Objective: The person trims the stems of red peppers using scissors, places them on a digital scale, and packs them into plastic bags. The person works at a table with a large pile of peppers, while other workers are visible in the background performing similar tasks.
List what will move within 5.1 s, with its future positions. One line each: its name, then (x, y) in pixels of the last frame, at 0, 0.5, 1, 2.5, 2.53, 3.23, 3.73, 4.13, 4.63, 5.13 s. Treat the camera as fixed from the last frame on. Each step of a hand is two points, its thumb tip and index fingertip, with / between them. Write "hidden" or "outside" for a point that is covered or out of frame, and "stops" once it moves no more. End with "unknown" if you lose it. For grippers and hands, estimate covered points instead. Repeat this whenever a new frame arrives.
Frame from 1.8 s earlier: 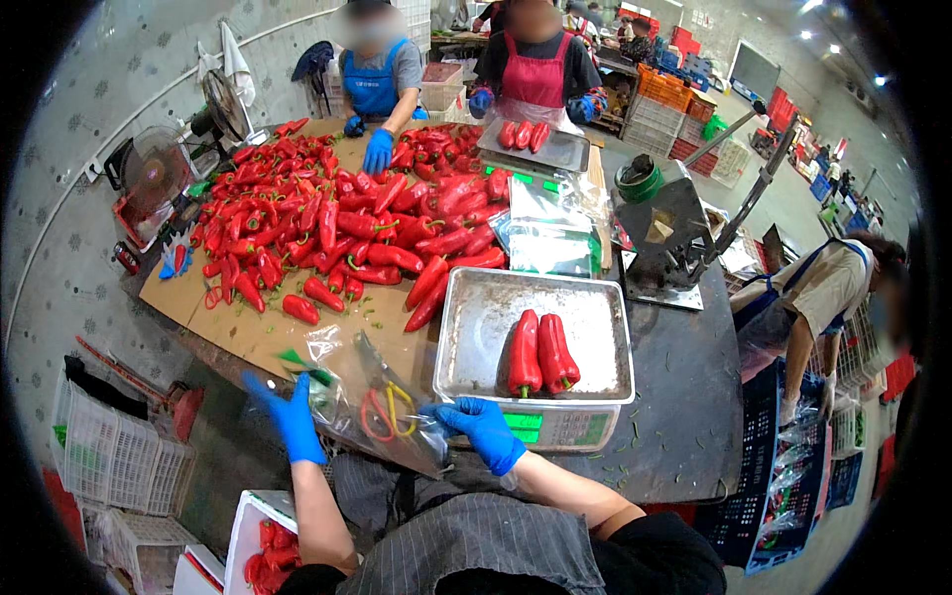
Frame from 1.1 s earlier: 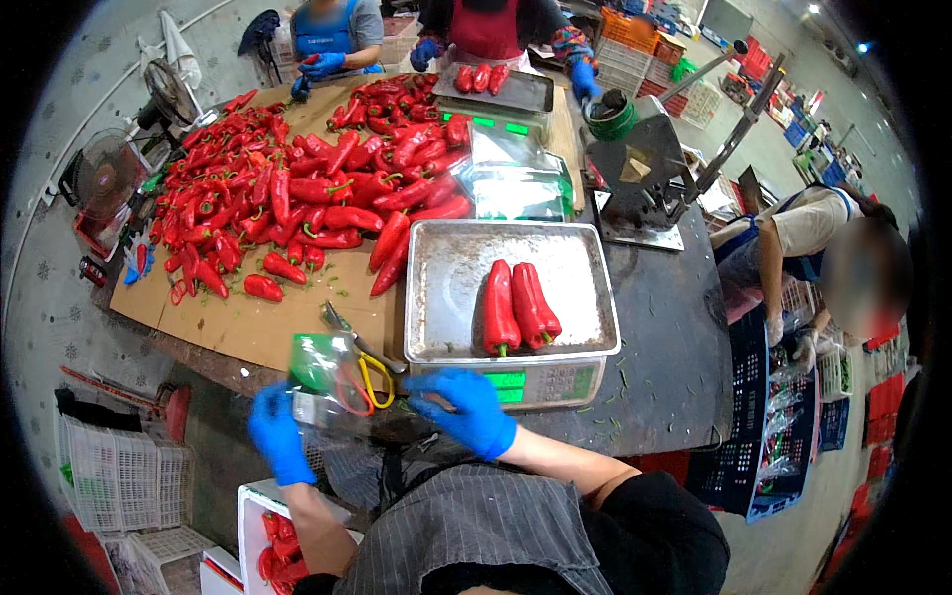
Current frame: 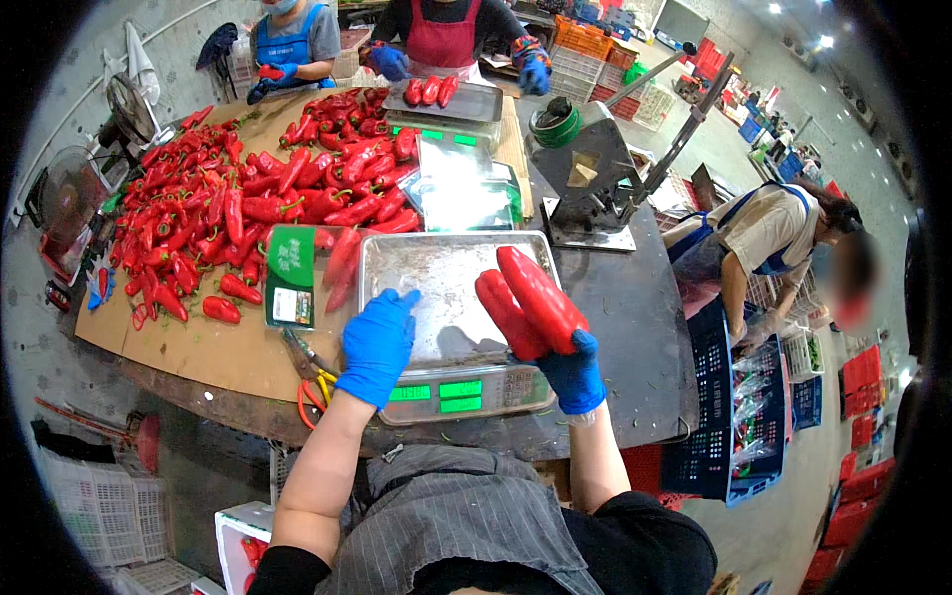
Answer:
clear plastic bag with green label: (327, 278) (357, 295) (345, 290) (357, 297) (366, 290) (375, 246) (388, 206) (395, 230) (375, 238) (398, 238)
pair of red peppers: (530, 306) (476, 335) (462, 343) (420, 309) (425, 305) (431, 296) (445, 286) (459, 285) (423, 295) (436, 286)
left hand: (410, 320)/(417, 296) (410, 314)/(417, 302) (435, 321)/(437, 301) (474, 344)/(487, 326) (465, 334)/(477, 315) (510, 353)/(526, 328) (455, 343)/(447, 301) (435, 351)/(432, 338) (474, 351)/(490, 320) (480, 379)/(495, 351)
right hand: (581, 332)/(543, 300) (516, 368)/(494, 326) (469, 388)/(467, 341) (449, 391)/(450, 342) (448, 383)/(452, 334) (458, 341)/(463, 308) (509, 312)/(454, 295) (517, 307)/(458, 292) (468, 327)/(444, 318) (490, 304)/(442, 294)

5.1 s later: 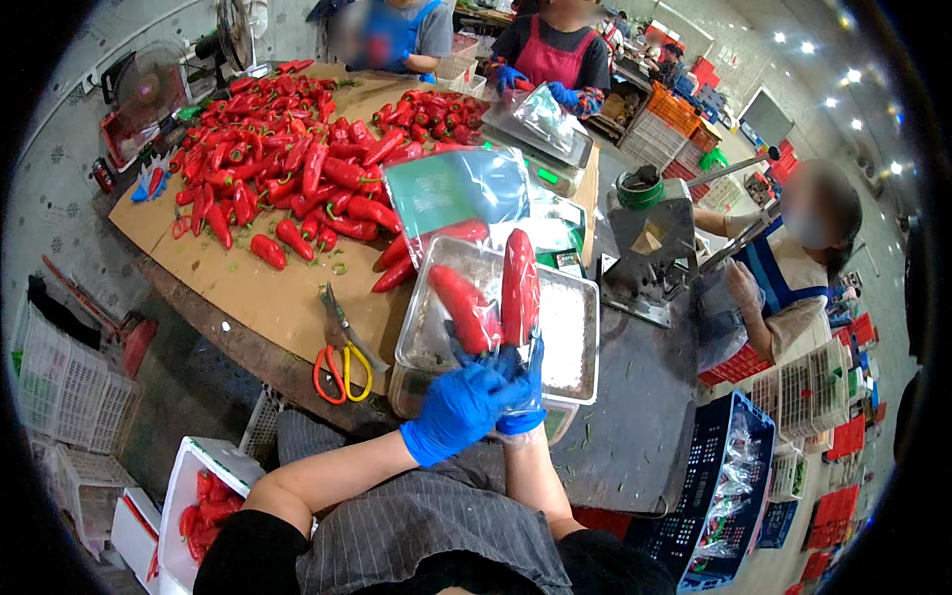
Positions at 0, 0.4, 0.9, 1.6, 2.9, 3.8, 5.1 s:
clear plastic bag with green label: (472, 245) (507, 260) (567, 278) (358, 291) (408, 313) (408, 314) (573, 160)
pair of red peppers: (492, 300) (496, 301) (536, 265) (333, 288) (397, 341) (396, 342) hidden
left hand: (505, 398)/(529, 376) (511, 411)/(538, 396) (477, 431)/(498, 391) (278, 280)/(318, 252) (391, 348)/(391, 306) (391, 345)/(388, 304) (313, 364)/(311, 370)
right hand: (534, 333)/(492, 310) (531, 326)/(495, 305) (522, 300)/(552, 275) (495, 376)/(519, 326) (417, 405)/(421, 366) (416, 404)/(420, 365) (560, 186)/(554, 193)

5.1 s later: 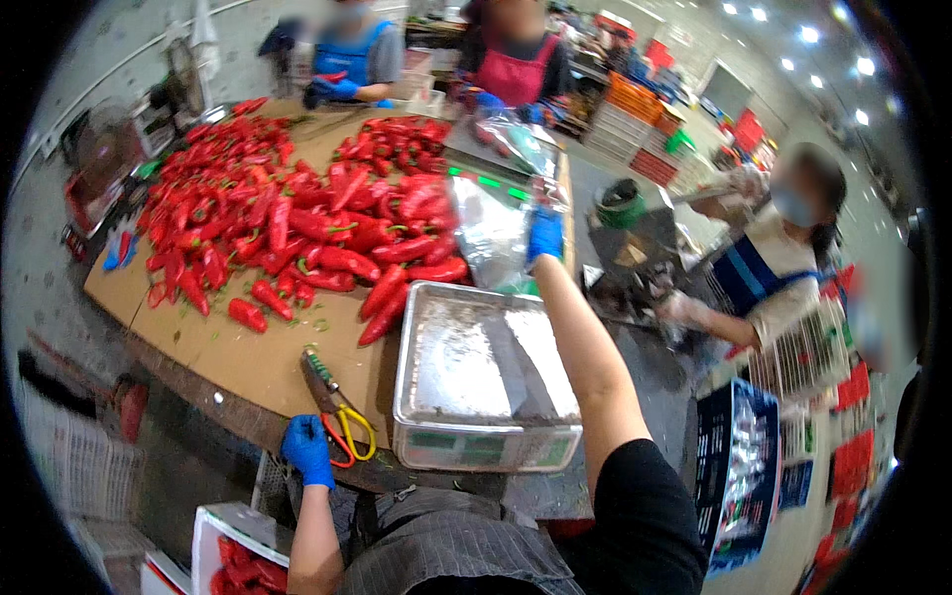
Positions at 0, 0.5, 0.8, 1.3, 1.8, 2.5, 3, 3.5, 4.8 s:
clear plastic bag with green label: (553, 186) (563, 223) (563, 223) (563, 223) (563, 223) (563, 223) (563, 223) (563, 223) hidden
scissors with orange and yellow handles: (336, 415) (336, 415) (336, 415) (336, 415) (295, 399) (355, 396) stops
short red pepper: (247, 314) (247, 314) (247, 314) (247, 314) (247, 314) (247, 314) (260, 323) (268, 376) (293, 417)
left hand: (314, 419)/(312, 425) (323, 417)/(320, 424) (322, 414)/(319, 421) (341, 402)/(324, 396) (298, 375)/(292, 369) (372, 367)/(358, 350) (255, 315)/(252, 297) (271, 384)/(257, 346) (263, 420)/(284, 373)
right hand: (539, 205)/(534, 212) (535, 236)/(536, 228) (504, 313)/(501, 290) (424, 463)/(411, 445) (430, 462)/(417, 447) (427, 463)/(413, 451) (431, 460)/(418, 448) (412, 460)/(401, 445) (354, 446)/(346, 400)

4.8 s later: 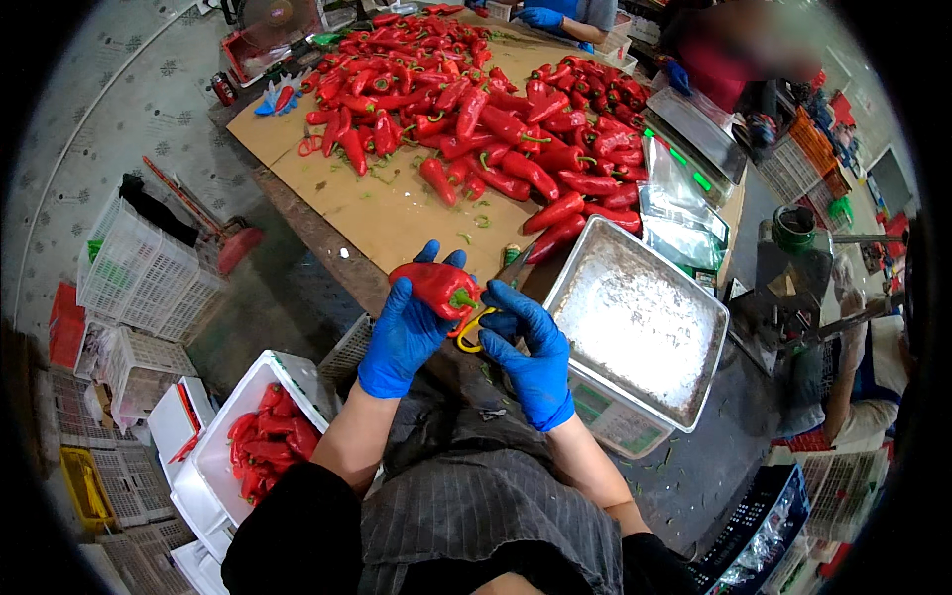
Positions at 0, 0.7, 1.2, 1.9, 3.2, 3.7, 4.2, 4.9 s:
short red pepper: (437, 287) (486, 309) (498, 315) (502, 315) (666, 326) (650, 328) stops
long pointed red pepper: (553, 213) (553, 213) (553, 213) (553, 213) (558, 212) (552, 200) (548, 324) (529, 332)
left hand: (400, 280)/(436, 247) (442, 277)/(487, 269) (451, 291)/(490, 282) (513, 341)/(479, 259) (540, 227)/(535, 210) (545, 211)/(539, 200) (528, 328)/(534, 305) (525, 348)/(519, 270)
right hand: (480, 343)/(494, 294) (486, 349)/(515, 295) (497, 346)/(529, 298) (533, 331)/(510, 314) (647, 359)/(673, 340) (676, 373)/(693, 356) (559, 359)/(580, 301) (563, 369)/(522, 359)

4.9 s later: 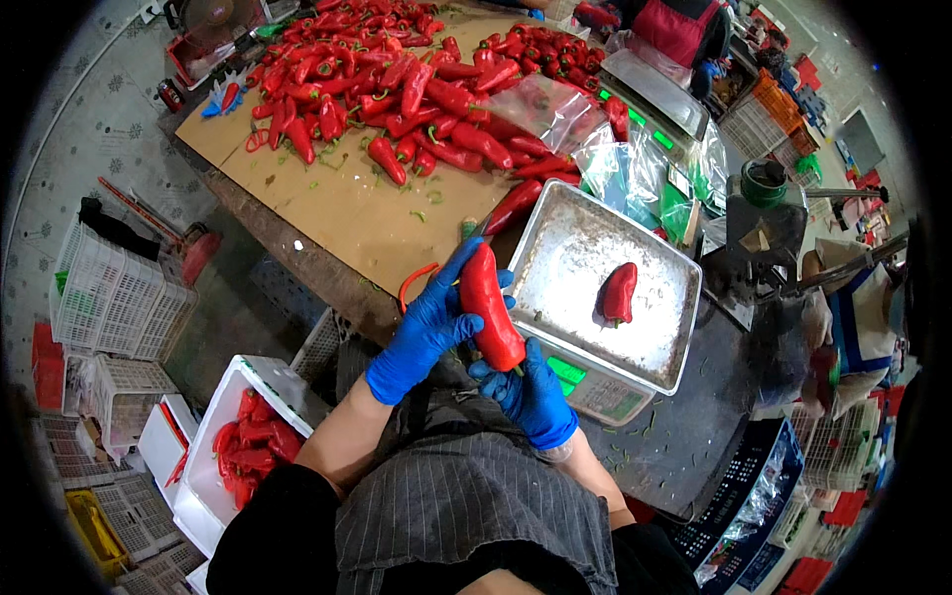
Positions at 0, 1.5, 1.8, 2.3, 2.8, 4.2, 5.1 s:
scissors with orange and yellow handles: (425, 280) (425, 280) (425, 280) (425, 280) (425, 280) (416, 280) (416, 343)
long pointed red pepper: (489, 308) (476, 302) (567, 289) (583, 280) stops
red pepper with green stem: (387, 161) (387, 161) (387, 161) (387, 161) (385, 156) (364, 240) (311, 238)
left hand: (484, 325)/(473, 243) (502, 320)/(436, 246) (368, 212)/(349, 190) (478, 185)/(472, 162) (391, 178)/(367, 160) (357, 258)/(368, 259) (283, 250)/(299, 250)
right hand: (531, 342)/(488, 335) (493, 364)/(511, 322) (556, 342)/(584, 308) (573, 325)/(592, 294) (564, 351)/(574, 326) (408, 272)/(411, 270) (382, 344)/(400, 315)

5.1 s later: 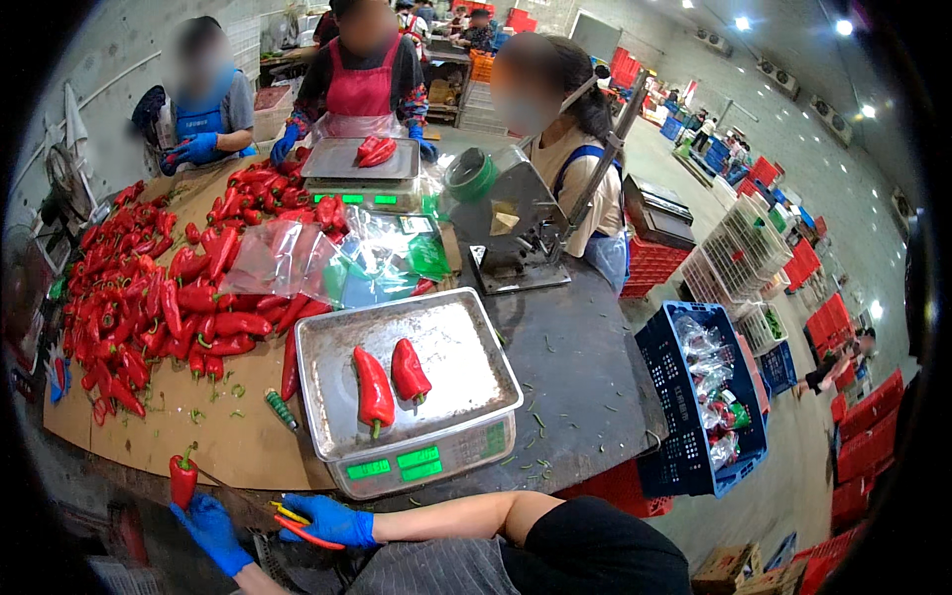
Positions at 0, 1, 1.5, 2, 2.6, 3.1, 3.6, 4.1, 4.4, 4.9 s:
scissors with orange and yellow handles: (295, 521) (285, 497) (284, 477) (272, 463) stops
red pepper with green stem: (183, 483) (180, 486) (188, 485) (241, 481) (247, 477) (280, 482) (301, 474) (310, 472) (323, 474) (353, 466)
left hand: (175, 504)/(184, 496) (170, 515)/(161, 489) (175, 506)/(169, 484) (214, 484)/(229, 457) (236, 472)/(223, 435) (317, 473)/(248, 412) (252, 446)/(271, 420) (265, 439)/(275, 430) (274, 445)/(282, 437) (321, 459)/(334, 447)
right hand: (283, 533)/(279, 502) (292, 520)/(291, 495) (277, 485)/(290, 498) (272, 511)/(244, 455) (307, 497)/(293, 436) (344, 493)/(329, 440) (370, 460)/(342, 457) (363, 480)/(338, 443) (369, 489)/(349, 445) (367, 492)/(357, 436)

